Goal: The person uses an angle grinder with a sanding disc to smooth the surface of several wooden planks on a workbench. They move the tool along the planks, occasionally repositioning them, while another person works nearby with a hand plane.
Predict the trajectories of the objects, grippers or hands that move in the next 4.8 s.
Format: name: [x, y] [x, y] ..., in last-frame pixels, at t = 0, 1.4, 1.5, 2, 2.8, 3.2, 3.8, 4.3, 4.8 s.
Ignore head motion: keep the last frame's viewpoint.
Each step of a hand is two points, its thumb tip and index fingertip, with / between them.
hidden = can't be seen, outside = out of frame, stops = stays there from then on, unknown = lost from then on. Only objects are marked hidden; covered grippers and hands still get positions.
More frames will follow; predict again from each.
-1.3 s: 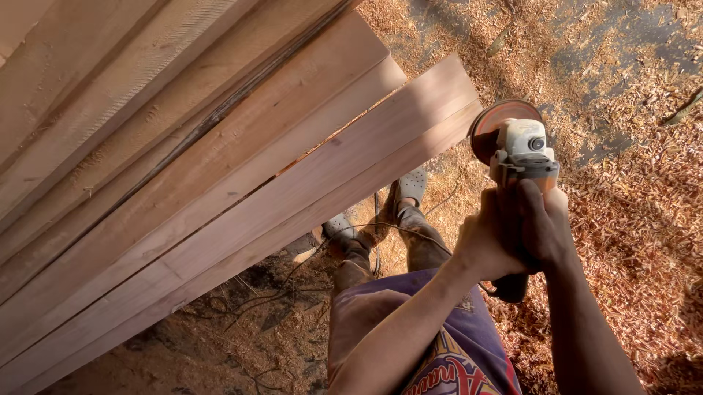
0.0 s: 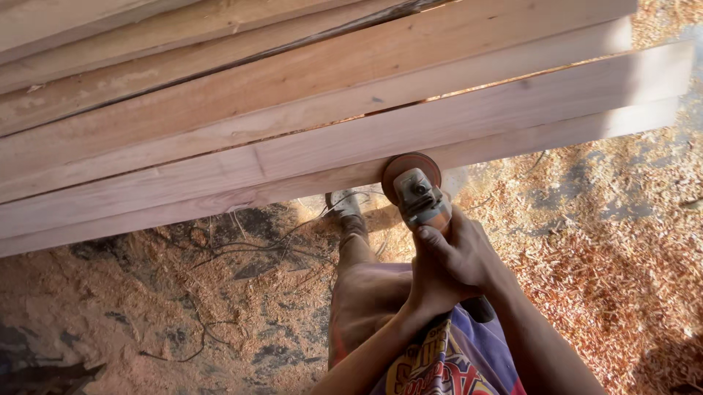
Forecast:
orange angle grinder with sanding disc: [426, 214] [551, 280] [531, 272] [506, 248] [419, 109] [133, 205] outside outside outside
long pinkish wooden plank: [341, 162] [303, 160] [304, 157] [298, 152] [171, 129] outside stops
left hand: [489, 278]/[446, 223] [259, 174]/[249, 144] [261, 181]/[252, 144] [243, 164]/[241, 149] [248, 156]/[221, 130] [168, 302]/[160, 295] [82, 329]/[79, 324] outside outside
right hand: [419, 229]/[427, 200] [552, 275]/[548, 257] [528, 276]/[522, 255] [504, 244]/[497, 224] [412, 127]/[409, 111] [133, 211]/[133, 202] [0, 250]/outside outside outside

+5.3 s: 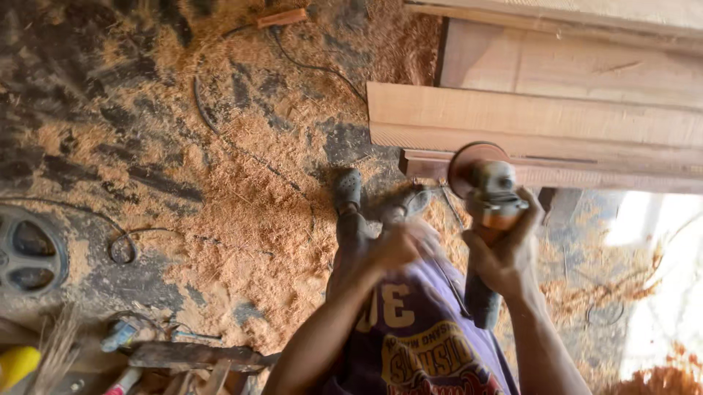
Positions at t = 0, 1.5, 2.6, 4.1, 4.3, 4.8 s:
orange angle grinder with sanding disc: [492, 219] [677, 240] [456, 210] outside outside [669, 221]
long pinkish wooden plank: [560, 176] [651, 173] [555, 167] outside [690, 190] [654, 191]
left hand: [435, 236]/[425, 215] [385, 177]/[390, 153] [389, 168]/[399, 147] [514, 189]/[523, 161] [508, 188]/[519, 162] [510, 182]/[519, 160]
right hand: [472, 232]/[520, 191] [658, 241]/outside [439, 226]/[486, 192] outside outside [649, 238]/[701, 213]

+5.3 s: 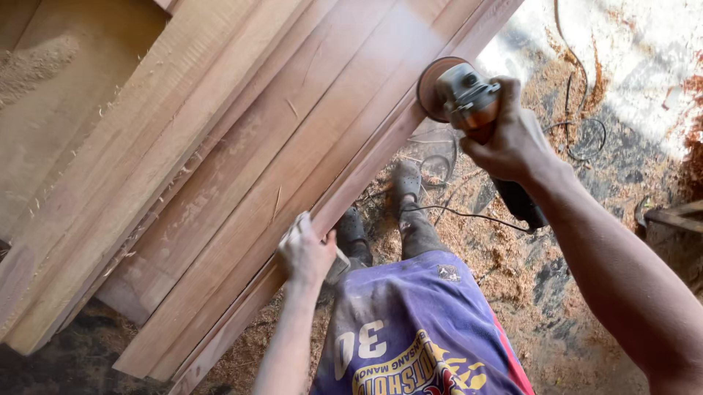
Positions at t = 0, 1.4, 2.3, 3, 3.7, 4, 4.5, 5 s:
orange angle grinder with sanding disc: [479, 121] [375, 212] outside outside [553, 45] outside outside outside
long pinkish wooden plank: [351, 184] [361, 170] [418, 109] [423, 112] [425, 101] [463, 59] [486, 33] [466, 51]
left hand: [331, 233]/[305, 214] [324, 228]/[304, 217] [390, 152]/[371, 134] [385, 156]/[369, 139] [399, 150]/[377, 127] [448, 91]/[428, 65] [442, 95]/[428, 68] [442, 96]/[427, 71]
right hand: [472, 141]/[495, 81] [392, 230]/[391, 178] [596, 7]/outside outside [552, 70]/[568, 6] outside outside [583, 2]/outside

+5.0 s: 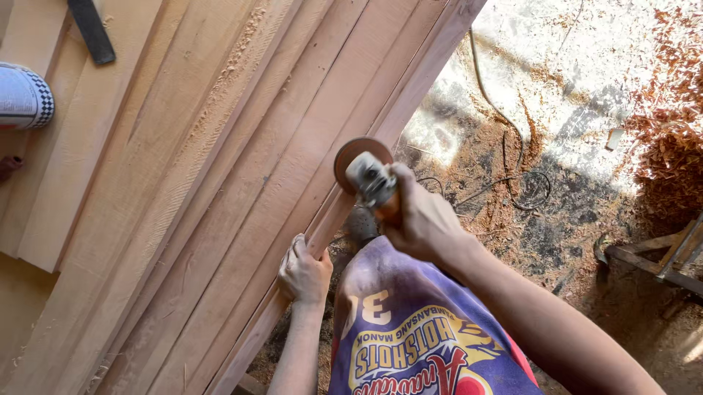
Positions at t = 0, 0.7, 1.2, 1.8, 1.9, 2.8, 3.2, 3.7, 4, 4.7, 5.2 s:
orange angle grinder with sanding disc: [382, 197] [508, 56] outside [492, 51] [461, 84] outside outside outside [466, 83] outside outside
long pinkish wooden plank: [341, 206] [378, 145] [398, 118] [393, 119] [388, 129] [445, 41] [454, 28] [435, 58] [432, 55] outside outside
left hand: [324, 249]/[302, 237] [371, 181]/[343, 167] [365, 181]/[344, 166] [365, 180]/[343, 164] [365, 180]/[343, 163] [414, 107]/[390, 88] [408, 115]/[389, 94] [418, 109]/[387, 92] [395, 156]/[342, 135] outside outside
right hand: [389, 219]/[392, 166] [501, 85]/[520, 13] outside [491, 79]/[513, 15] [461, 107]/[478, 48] outside outside [536, 8]/outside [487, 102]/[476, 42] outside outside

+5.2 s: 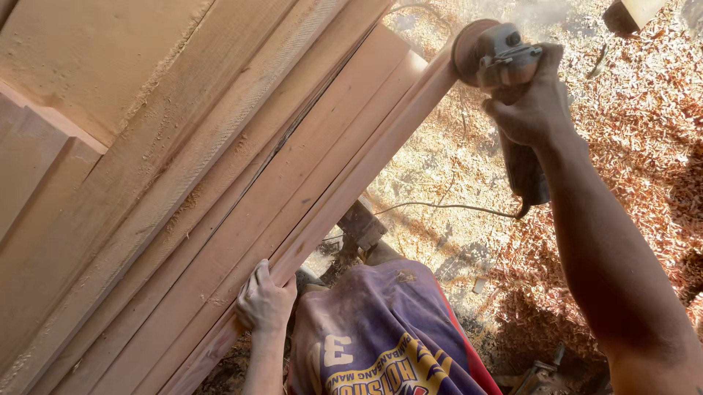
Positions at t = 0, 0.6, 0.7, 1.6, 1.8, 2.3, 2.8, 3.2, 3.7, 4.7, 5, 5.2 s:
orange angle grinder with sanding disc: [513, 93] [410, 172] [379, 203] [521, 78] [487, 93] [429, 163] [572, 75] [504, 170] [376, 313] outside outside outside
long pinkish wooden plank: [335, 203] [333, 203] [321, 213] [344, 187] [335, 191] [337, 195] [318, 216] outside stops
left hand: [288, 270]/[266, 261] [289, 269]/[265, 256] [287, 267]/[265, 255] [281, 275]/[261, 264] [281, 277]/[260, 265] [281, 274]/[261, 263] [287, 267]/[261, 254] [449, 274]/[438, 251] [395, 393]/[394, 382] outside outside outside
right hand: [490, 104]/[534, 55] [405, 196]/[425, 150] [378, 222]/[391, 180] [497, 92]/[543, 47] [469, 111]/[507, 62] [431, 188]/[439, 141] [557, 81]/[617, 40] [501, 159]/[529, 128] [373, 281]/[364, 249] outside outside outside

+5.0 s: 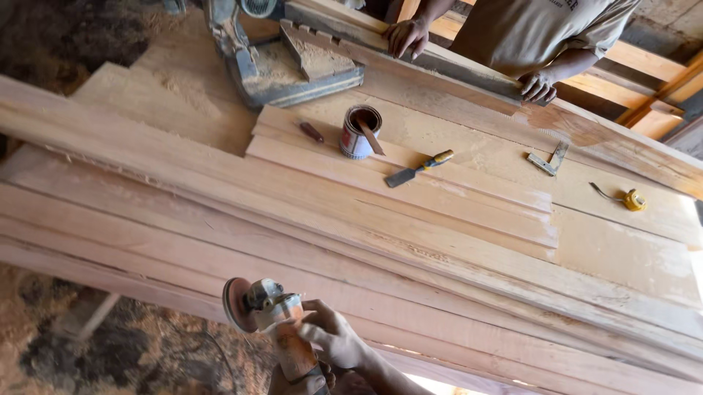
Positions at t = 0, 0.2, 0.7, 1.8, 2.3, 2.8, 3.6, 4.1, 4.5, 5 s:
orange angle grinder with sanding disc: [288, 338] [236, 324] [176, 327] [207, 316] [209, 322] [201, 335] [250, 332] [266, 332] [238, 325] [263, 306]
long pinkish wooden plank: [319, 335] [319, 335] [146, 338] [174, 335] [181, 349] [192, 363] [277, 342] [185, 333] [167, 327] [201, 320]
left hand: [327, 367]/[326, 339] [268, 363]/[271, 339] [189, 369]/[194, 351] [218, 355]/[224, 340] [219, 359]/[224, 347] [205, 379]/[212, 366] [253, 379]/[257, 367] [277, 377]/[277, 360] [255, 362]/[258, 353] [272, 355]/[279, 343]
right hand: [301, 327]/[300, 303] [299, 324]/[315, 307] [309, 337]/[316, 317] [309, 350]/[308, 330] [309, 351]/[307, 336] [289, 383]/[296, 335] [333, 378]/[359, 351] [332, 385]/[343, 364] [341, 384]/[359, 363] [352, 385]/[363, 365]

